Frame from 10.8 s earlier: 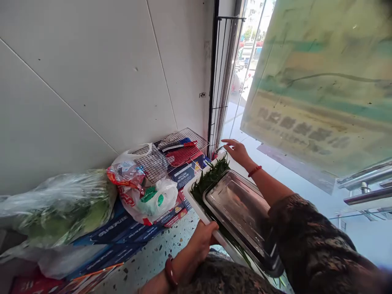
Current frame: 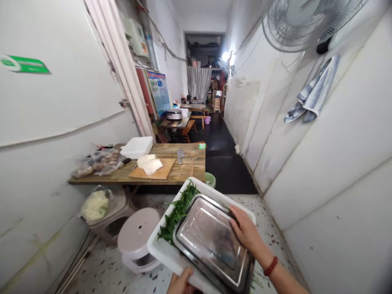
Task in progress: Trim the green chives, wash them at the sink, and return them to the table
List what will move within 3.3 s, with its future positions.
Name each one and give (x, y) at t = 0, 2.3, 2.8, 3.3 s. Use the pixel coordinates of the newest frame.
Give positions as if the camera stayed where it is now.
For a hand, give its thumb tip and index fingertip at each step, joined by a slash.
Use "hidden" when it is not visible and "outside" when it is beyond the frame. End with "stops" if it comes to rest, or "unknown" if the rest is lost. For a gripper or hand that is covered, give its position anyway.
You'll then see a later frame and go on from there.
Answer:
white plastic tray: (202, 237) (217, 132) hidden hidden
stainless steel tray: (213, 241) (221, 133) hidden hidden
bunch of green chives: (179, 214) (211, 129) hidden hidden
left hand: (196, 262)/(191, 257) (220, 136)/(219, 135) unknown
right hand: (231, 220)/(228, 208) (249, 132)/(249, 133) (232, 115)/(231, 117) (233, 111)/(233, 113)

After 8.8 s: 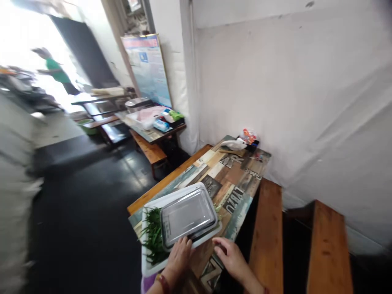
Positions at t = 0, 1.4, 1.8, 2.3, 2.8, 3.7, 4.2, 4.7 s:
white plastic tray: (179, 227) (200, 204) (208, 185) (207, 186) stops
stainless steel tray: (188, 217) (203, 197) (211, 181) (210, 180) (210, 175) (221, 153) (223, 161) (193, 196)
bunch of green chives: (155, 234) (189, 204) (202, 179) (200, 186) (205, 182) stops
left hand: (190, 252)/(192, 248) (203, 232)/(204, 227) (214, 210)/(213, 210) (217, 207)/(214, 208) (216, 205)/(214, 207) (215, 204)/(213, 206) (219, 173)/(216, 175) (207, 211)/(198, 212)
right hand: (215, 248)/(209, 242) (222, 211)/(217, 211) (226, 190)/(224, 193) (225, 171)/(222, 167) (222, 171)/(218, 166) (242, 159)/(236, 160) (242, 161)/(239, 164) (234, 167)/(229, 164)

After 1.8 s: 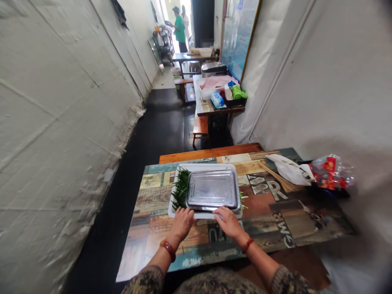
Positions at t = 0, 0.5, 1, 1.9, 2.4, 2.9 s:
stainless steel tray: (212, 189) (212, 187) (205, 186) (218, 181) (226, 188) (166, 196)
left hand: (193, 218)/(193, 216) (197, 218)/(196, 216) (197, 216)/(196, 215) (197, 215)/(196, 213) (206, 198)/(205, 195) (162, 225)/(156, 217)
right hand: (216, 214)/(213, 214) (236, 191)/(238, 183) (222, 194)/(223, 183) (241, 219)/(231, 210) (254, 212)/(244, 213) (250, 198)/(248, 187)

